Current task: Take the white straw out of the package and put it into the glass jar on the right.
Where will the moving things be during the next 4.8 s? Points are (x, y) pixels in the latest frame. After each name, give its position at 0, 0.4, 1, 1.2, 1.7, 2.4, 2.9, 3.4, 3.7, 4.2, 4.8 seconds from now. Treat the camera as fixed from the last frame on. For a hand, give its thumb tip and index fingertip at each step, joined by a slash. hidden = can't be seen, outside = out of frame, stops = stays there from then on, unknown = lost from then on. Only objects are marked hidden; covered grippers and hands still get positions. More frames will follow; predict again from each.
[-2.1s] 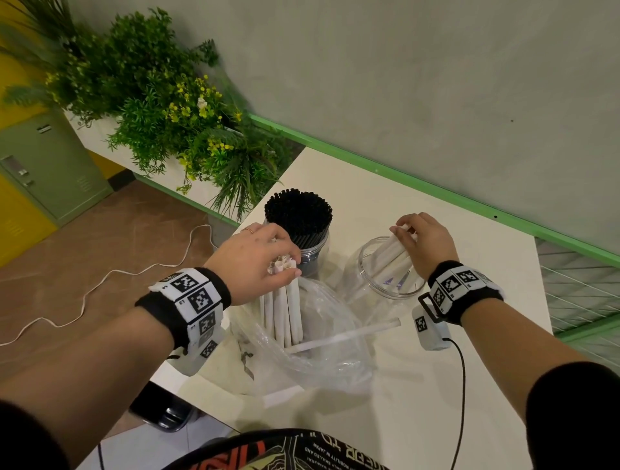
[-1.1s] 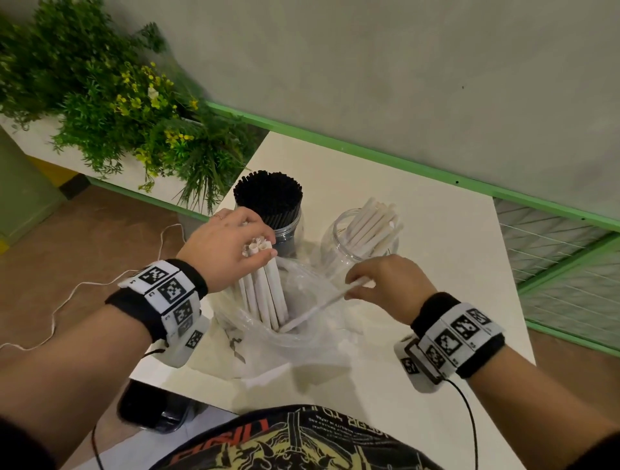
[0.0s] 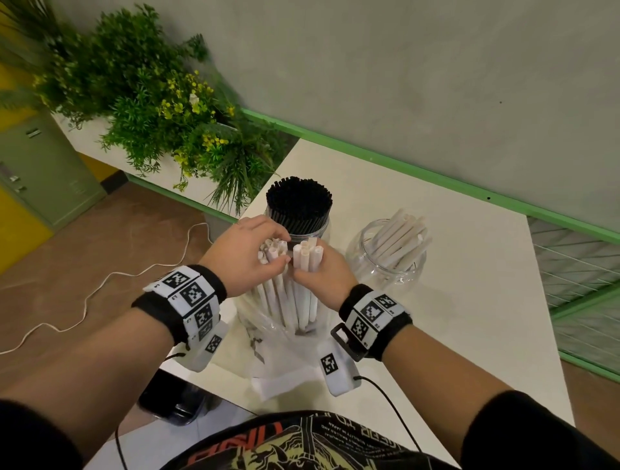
bunch of white wrapped straws: (395, 245) (395, 245) (395, 245) (395, 245) (395, 245) (395, 245) (395, 245) (393, 246) (385, 246) (382, 245) (388, 242)
handful of white wrapped straws: (306, 283) (306, 285) (309, 289) (322, 272) (435, 210) hidden hidden hidden hidden hidden hidden
left hand: (286, 257)/(287, 241) (284, 258)/(286, 249) (290, 256)/(288, 251) (288, 256)/(285, 251) (298, 252)/(295, 248) (295, 252)/(291, 250) (293, 253)/(291, 249) (293, 248)/(290, 246) stops
right hand: (290, 269)/(294, 251) (286, 269)/(290, 252) (298, 258)/(295, 226) (327, 229)/(319, 211) (489, 153)/(493, 131) (455, 225)/(451, 201) (445, 243)/(432, 219) (401, 248)/(418, 214) (380, 232)/(386, 195) (374, 219)/(382, 212) (390, 235)/(414, 200)

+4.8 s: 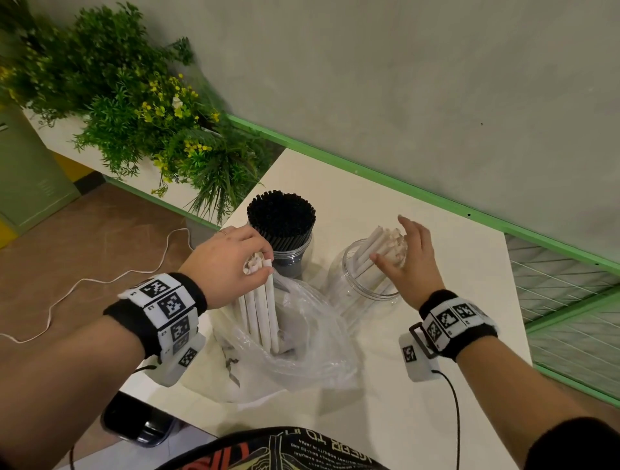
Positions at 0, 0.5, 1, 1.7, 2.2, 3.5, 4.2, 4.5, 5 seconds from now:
handful of white wrapped straws: hidden hidden hidden hidden hidden (281, 309) (315, 297) (410, 229) (405, 254)
left hand: (270, 268)/(269, 264) (268, 268)/(267, 265) (267, 269)/(265, 265) (268, 268)/(266, 264) (271, 272)/(268, 254) (257, 287)/(264, 270) (277, 283)/(277, 279) (274, 276)/(275, 270) (278, 277)/(278, 269)
right hand: (374, 254)/(398, 219) (357, 235)/(366, 227) (374, 238)/(381, 222) (379, 229)/(379, 221) (367, 219)/(378, 196) (262, 289)/(273, 276) (336, 245)/(333, 232) (460, 186)/(476, 167) (441, 222)/(449, 205)

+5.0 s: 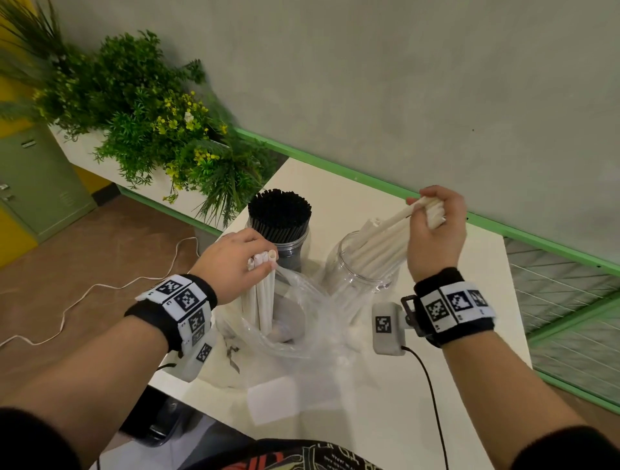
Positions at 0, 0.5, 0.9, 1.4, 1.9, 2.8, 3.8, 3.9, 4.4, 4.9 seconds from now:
large bundle of white wrapped straws: (260, 296) (258, 296) (258, 295) (257, 295) (255, 297) (257, 295) (256, 294) (256, 294) (244, 279) (247, 279)
bunch of white wrapped straws: (359, 256) (362, 258) (364, 256) (364, 256) (358, 253) (346, 260) (358, 251) stops
left hand: (274, 262)/(275, 258) (272, 262)/(272, 258) (268, 263)/(270, 260) (267, 262)/(269, 259) (263, 265)/(264, 260) (266, 264)/(269, 260) (265, 265)/(267, 260) (266, 264)/(266, 258) (254, 280)/(236, 224) (249, 280)/(247, 241)
right hand: (423, 209)/(425, 191) (381, 228)/(381, 219) (395, 235)/(391, 228) (398, 241)/(397, 228) (363, 247)/(380, 212) (334, 243)/(338, 214) (389, 223)/(393, 208) (372, 229)/(372, 213) (253, 297)/(271, 253) (236, 294)/(238, 261)

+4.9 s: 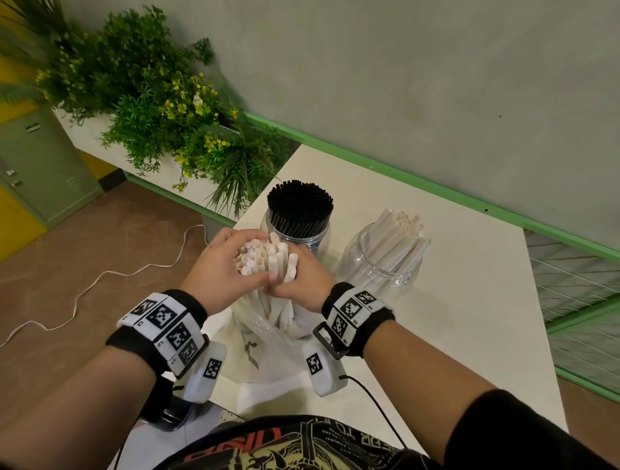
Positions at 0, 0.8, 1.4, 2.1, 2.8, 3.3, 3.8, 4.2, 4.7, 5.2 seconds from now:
large bundle of white wrapped straws: (268, 276) (282, 296) (288, 296) (287, 292) (286, 294) (285, 294) stops
bunch of white wrapped straws: (389, 248) (389, 248) (389, 248) (389, 248) (389, 248) (389, 248) (378, 260) (383, 250) (376, 252) (376, 252)
handful of white wrapped straws: hidden (311, 295) (323, 298) (456, 210) (415, 247) hidden hidden hidden hidden hidden
left hand: (271, 278)/(270, 237) (301, 264)/(302, 254) (307, 264)/(308, 256) (305, 259)/(304, 252) (304, 259)/(303, 252) (301, 258)/(301, 251) (299, 256)/(300, 249) (297, 257)/(298, 252) stops
right hand: (257, 291)/(257, 256) (299, 270)/(307, 255) (323, 267)/(323, 253) (493, 170)/(520, 153) (429, 206)/(434, 197) (411, 227)/(415, 205) (376, 227)/(373, 209) (389, 244)/(414, 202) (373, 224)/(383, 216) (378, 223)/(378, 201)

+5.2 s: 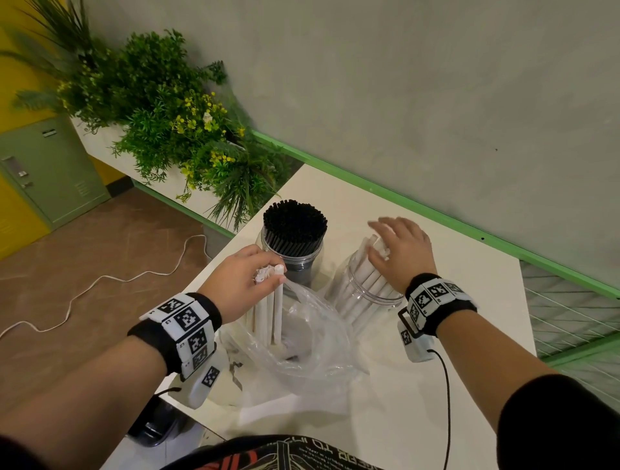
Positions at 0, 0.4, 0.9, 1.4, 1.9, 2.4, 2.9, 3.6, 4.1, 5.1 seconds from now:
large bundle of white wrapped straws: (268, 309) (269, 309) (269, 309) (269, 309) (270, 304) (266, 310) (259, 320) (260, 317) (260, 311) (271, 314)
bunch of white wrapped straws: (365, 275) (364, 275) (367, 277) (365, 276) (379, 274) (379, 274) (379, 274) (379, 274) (379, 274) hidden
handful of white wrapped straws: hidden hidden hidden hidden hidden hidden (285, 315) (283, 314) (304, 303) (410, 252)
left hand: (285, 275)/(285, 268) (284, 275)/(286, 268) (283, 275)/(286, 268) (285, 275)/(286, 268) (283, 291)/(286, 252) (271, 303)/(269, 270) (270, 301)/(279, 283) (269, 287)/(272, 277) (271, 281)/(274, 276) (280, 278)/(284, 271)
right hand: (370, 246)/(371, 225) (361, 251)/(364, 234) (375, 240)/(374, 237) (365, 250)/(366, 230) (265, 316)/(276, 269) (259, 304)/(267, 274) (271, 300)/(275, 284) (279, 288)/(266, 260) (315, 260)/(305, 246) (444, 214)/(447, 197)

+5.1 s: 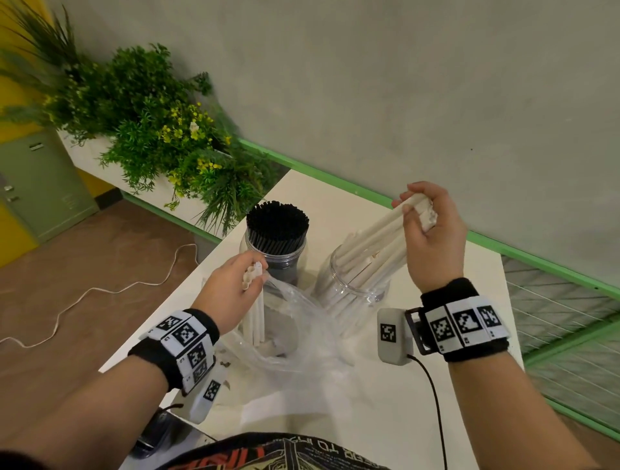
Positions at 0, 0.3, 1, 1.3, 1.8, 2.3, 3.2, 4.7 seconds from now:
bunch of white wrapped straws: hidden hidden (349, 270) (351, 267) (347, 268) (343, 270) (357, 263) (335, 269)
handful of white wrapped straws: (382, 242) (361, 252) hidden hidden hidden hidden hidden hidden
right hand: (411, 205)/(411, 188) (376, 221)/(371, 207) (361, 263)/(353, 243) (355, 271)/(364, 220) (338, 252)/(351, 232) (332, 251)/(337, 223) (384, 266)/(395, 231) (339, 241)/(331, 235)

